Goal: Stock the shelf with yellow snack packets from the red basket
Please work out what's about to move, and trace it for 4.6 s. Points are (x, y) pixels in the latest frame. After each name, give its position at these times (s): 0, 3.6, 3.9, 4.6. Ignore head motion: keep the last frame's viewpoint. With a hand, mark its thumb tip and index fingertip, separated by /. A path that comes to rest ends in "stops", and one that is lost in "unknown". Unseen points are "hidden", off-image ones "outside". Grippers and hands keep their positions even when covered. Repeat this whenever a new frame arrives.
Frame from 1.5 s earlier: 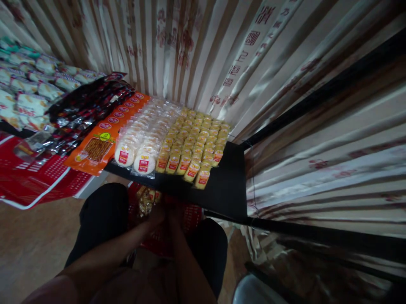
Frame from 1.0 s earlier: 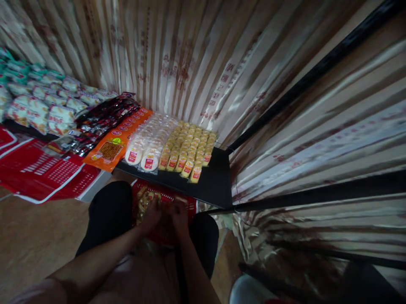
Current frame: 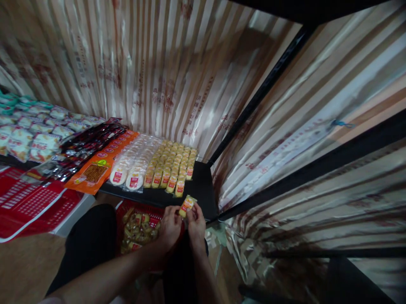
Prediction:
yellow snack packet: (187, 206) (188, 177) stops
yellow snack packet: hidden (150, 228) (157, 225) (190, 204)
left hand: (177, 217)/(181, 209) (145, 224)/(148, 217) (152, 223)/(157, 216) (186, 203)/(188, 195)
right hand: (188, 208)/(192, 202) (159, 227)/(153, 229) unknown

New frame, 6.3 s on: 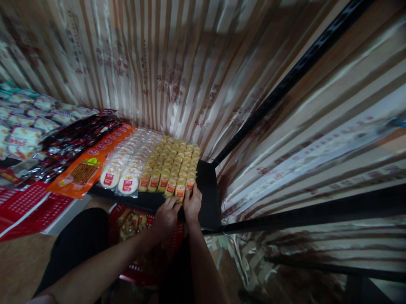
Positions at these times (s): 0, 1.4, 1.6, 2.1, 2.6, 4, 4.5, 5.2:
left hand: (175, 210)/(183, 203) (154, 201)/(156, 189) (154, 197)/(156, 185) (155, 196)/(157, 185) (159, 192)/(161, 188) unknown
right hand: (189, 189)/(193, 182) (164, 199)/(164, 190) (164, 198)/(163, 188) (166, 202)/(164, 191) (171, 202)/(171, 189) unknown

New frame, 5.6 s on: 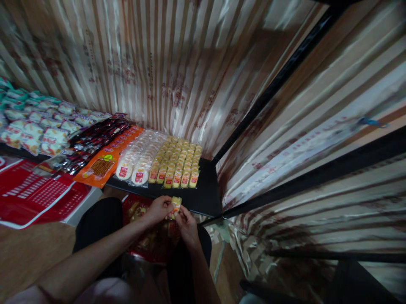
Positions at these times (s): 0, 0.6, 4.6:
yellow snack packet: (174, 207) (207, 181) (200, 156)
left hand: (175, 205)/(176, 207) (204, 182)/(205, 177) unknown
right hand: (176, 212)/(175, 203) (204, 186)/(209, 182) (161, 224)/(160, 215)

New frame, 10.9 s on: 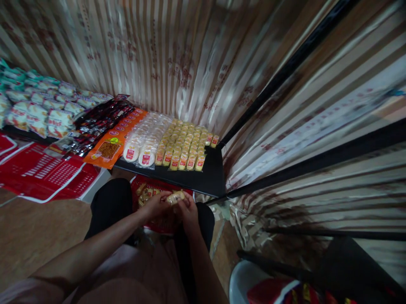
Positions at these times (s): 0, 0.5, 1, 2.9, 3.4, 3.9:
yellow snack packet: (176, 198) (183, 198) (196, 186) hidden hidden (208, 144)
left hand: (170, 204)/(173, 195) (177, 203)/(184, 195) (190, 184)/(190, 188) unknown
right hand: (180, 198)/(182, 192) (193, 196)/(191, 196) (204, 190)/(205, 186) unknown

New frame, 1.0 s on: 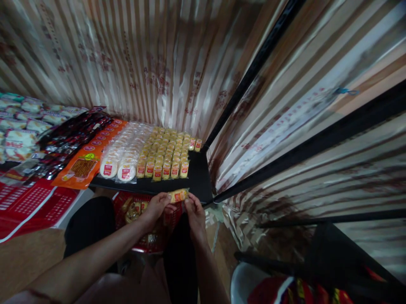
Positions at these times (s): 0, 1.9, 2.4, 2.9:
yellow snack packet: (178, 196) hidden hidden (190, 149)

